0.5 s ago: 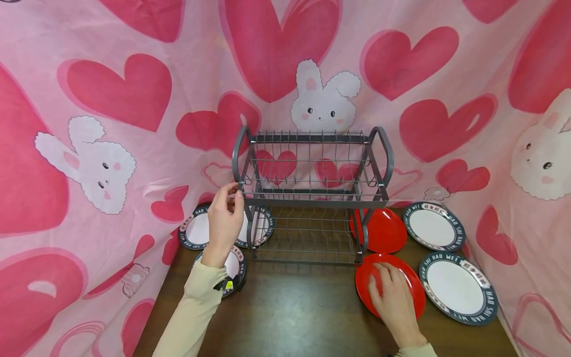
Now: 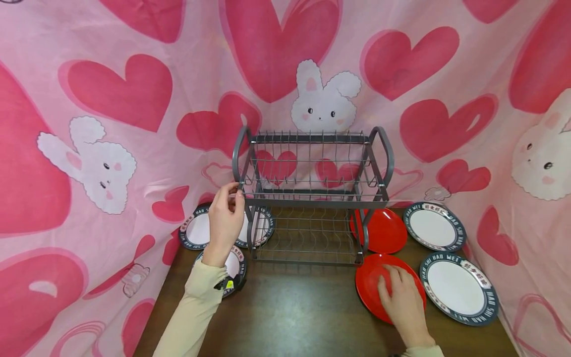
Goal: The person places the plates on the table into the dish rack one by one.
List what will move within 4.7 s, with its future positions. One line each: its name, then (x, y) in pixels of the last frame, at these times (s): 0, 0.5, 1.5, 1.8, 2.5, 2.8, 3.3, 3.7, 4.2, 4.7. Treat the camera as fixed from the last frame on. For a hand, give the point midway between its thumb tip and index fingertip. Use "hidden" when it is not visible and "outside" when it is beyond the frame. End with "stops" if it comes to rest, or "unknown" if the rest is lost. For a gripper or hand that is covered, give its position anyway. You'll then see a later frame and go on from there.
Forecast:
right hand: (385, 276) (408, 286) (427, 306) (428, 308) (427, 309) (427, 309) (427, 310) (430, 310) (431, 305) (432, 300)

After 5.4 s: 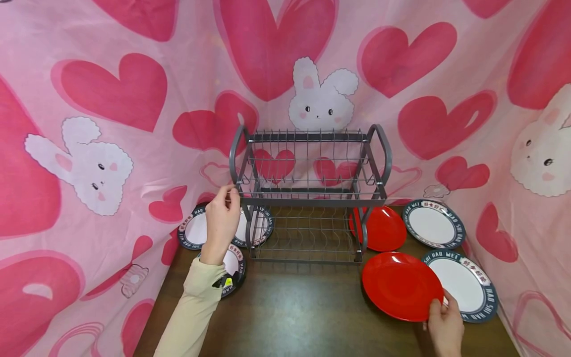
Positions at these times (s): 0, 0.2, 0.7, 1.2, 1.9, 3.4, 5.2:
red plate: (402, 287) (404, 285) (409, 278) (415, 274) (425, 269) (445, 249) (465, 216)
right hand: (446, 299) (449, 298) (456, 291) (461, 285) (477, 280) (510, 257) (541, 216)

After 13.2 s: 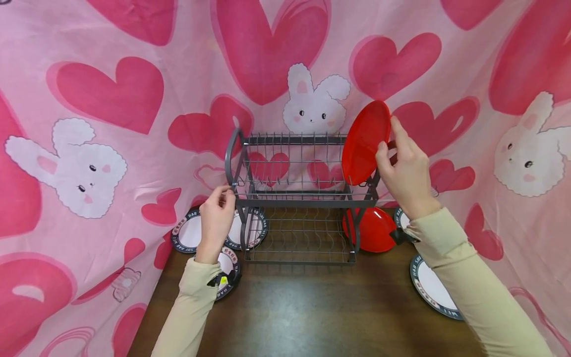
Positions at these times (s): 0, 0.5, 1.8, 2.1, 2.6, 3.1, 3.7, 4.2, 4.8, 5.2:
right hand: (388, 130) (398, 145) (421, 211) (423, 220) (431, 235) (439, 247) (451, 261) (463, 275) (474, 290) (479, 299)

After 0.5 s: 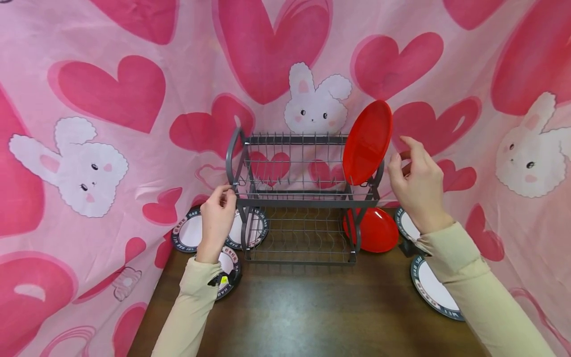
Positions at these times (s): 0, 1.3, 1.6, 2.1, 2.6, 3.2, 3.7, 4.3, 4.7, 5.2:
right hand: (399, 145) (422, 211) (424, 220) (432, 236) (440, 248) (452, 262) (464, 275) (475, 290) (480, 300) (485, 309)

